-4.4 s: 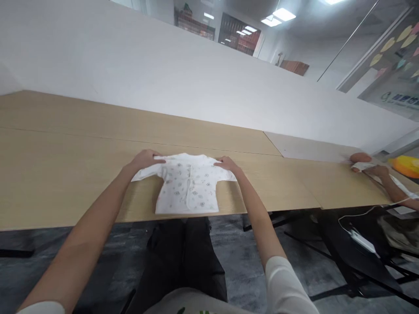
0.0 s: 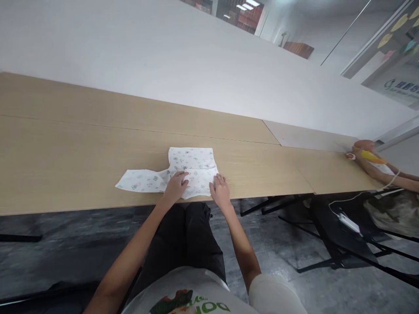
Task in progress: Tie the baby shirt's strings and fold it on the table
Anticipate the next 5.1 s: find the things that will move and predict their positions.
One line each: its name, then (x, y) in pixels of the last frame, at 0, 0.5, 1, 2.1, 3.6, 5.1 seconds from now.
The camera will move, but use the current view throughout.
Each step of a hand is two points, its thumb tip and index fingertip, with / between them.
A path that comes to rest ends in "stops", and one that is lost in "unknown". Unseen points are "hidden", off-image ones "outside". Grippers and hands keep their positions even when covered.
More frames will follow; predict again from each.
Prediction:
white patterned baby shirt: (192, 172) (191, 172) (191, 172) (192, 170) (193, 175) (190, 182)
left hand: (187, 180)/(190, 173) (160, 179)/(157, 175) (136, 184)/(129, 184) (171, 189)/(175, 179) (178, 204)/(179, 190) (165, 179)/(158, 169)
right hand: (212, 183)/(213, 177) (211, 183)/(213, 176) (210, 183)/(212, 176) (198, 175)/(199, 172) (215, 193)/(215, 185) (214, 172)/(214, 164)

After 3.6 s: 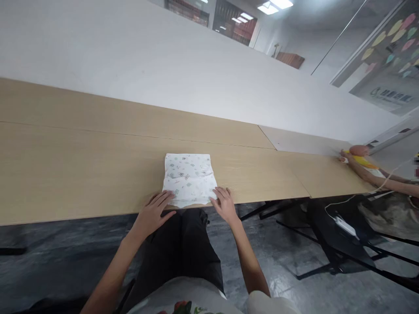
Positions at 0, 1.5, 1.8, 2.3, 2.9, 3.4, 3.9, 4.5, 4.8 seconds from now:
white patterned baby shirt: (189, 181) (186, 188) (186, 189) (188, 178) stops
left hand: (174, 211)/(175, 196) (161, 186)/(154, 176) (162, 190)/(156, 176) (166, 177)/(170, 172) (167, 182)/(165, 171) stops
right hand: (212, 199)/(212, 191) (211, 178)/(211, 170) (211, 180)/(211, 170) (211, 173)/(206, 172) (209, 178)/(208, 174) stops

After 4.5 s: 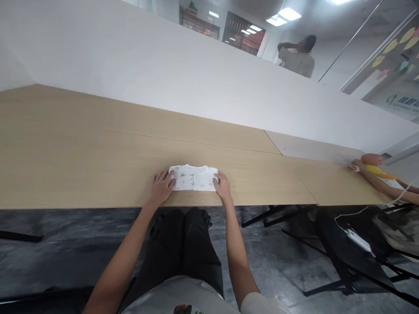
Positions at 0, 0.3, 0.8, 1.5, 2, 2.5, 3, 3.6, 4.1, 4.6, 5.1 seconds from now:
white patterned baby shirt: (194, 179) (193, 178) (194, 179) (194, 178) (193, 178) (194, 178) (194, 178) (195, 170) (203, 187) (197, 184) (193, 190)
left hand: (173, 180)/(173, 171) (173, 180)/(173, 172) (173, 180)/(173, 171) (173, 179)/(170, 169) (173, 179)/(170, 171) (173, 180)/(171, 171) (176, 169)/(176, 162) (179, 157)/(179, 157) (169, 145)/(167, 145) (179, 162)/(174, 165) (162, 164)/(156, 166)

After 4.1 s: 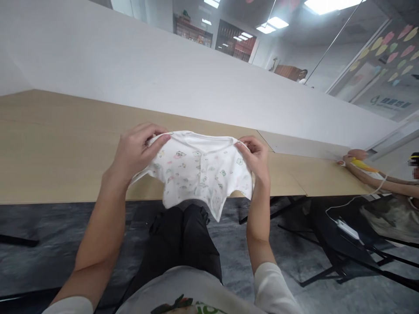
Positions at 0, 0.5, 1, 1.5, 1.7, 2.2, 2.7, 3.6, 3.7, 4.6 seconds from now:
white patterned baby shirt: (198, 173) (194, 179) (191, 186) (189, 181) (190, 180) stops
left hand: (169, 136)/(166, 137) (176, 159)/(172, 162) (160, 162)/(154, 164) (179, 159)/(181, 158) (188, 164)/(191, 164) (187, 161)/(189, 162) (188, 162)/(189, 163) (187, 161)/(191, 160) (187, 161)/(191, 161) (182, 163)/(188, 162)
right hand: (236, 143)/(236, 144) (211, 158)/(216, 162) (210, 157)/(212, 163) (200, 156)/(199, 159) (191, 162)/(191, 163) (190, 160)/(190, 160) (193, 161)/(190, 158) (193, 159)/(192, 156) (192, 159)/(193, 156) (187, 162)/(189, 164)

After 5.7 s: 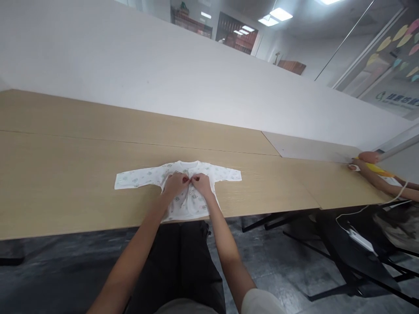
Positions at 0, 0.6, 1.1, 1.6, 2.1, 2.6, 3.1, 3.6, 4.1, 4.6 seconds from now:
left hand: (189, 180)/(188, 183) (188, 180)/(188, 182) (189, 179)/(192, 180) (189, 182)/(191, 179) (189, 189)/(187, 194) (190, 194)/(190, 192) stops
right hand: (193, 180)/(191, 183) (193, 180)/(192, 182) (195, 179)/(190, 179) (196, 179)/(194, 174) (195, 191)/(192, 191) (193, 194)/(191, 193) (194, 193)/(192, 194) (192, 193)/(190, 191) (193, 193)/(190, 192) (201, 190)/(198, 186)

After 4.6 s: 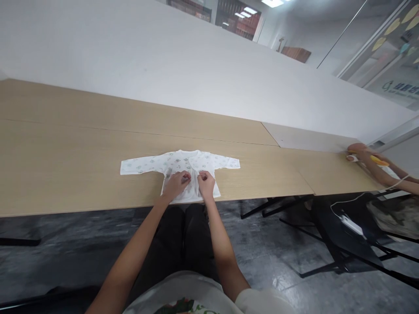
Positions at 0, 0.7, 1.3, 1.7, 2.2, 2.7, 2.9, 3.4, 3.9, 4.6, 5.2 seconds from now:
left hand: (190, 180)/(190, 178) (185, 162)/(190, 161) (190, 158)/(189, 160) (188, 158)/(190, 158) (188, 157)/(191, 157) (189, 158)/(191, 159) (188, 158)/(190, 159) (187, 158)/(189, 157) (182, 164)/(188, 161) (190, 167)/(192, 168) (190, 166)/(190, 166)
right hand: (200, 176)/(198, 173) (187, 160)/(189, 160) (195, 158)/(191, 155) (193, 158)/(192, 153) (192, 159)/(190, 154) (190, 159)/(190, 154) (189, 159)/(191, 155) (194, 157)/(192, 156) (187, 169)/(190, 167) (194, 167)/(195, 172) (192, 168)/(191, 168)

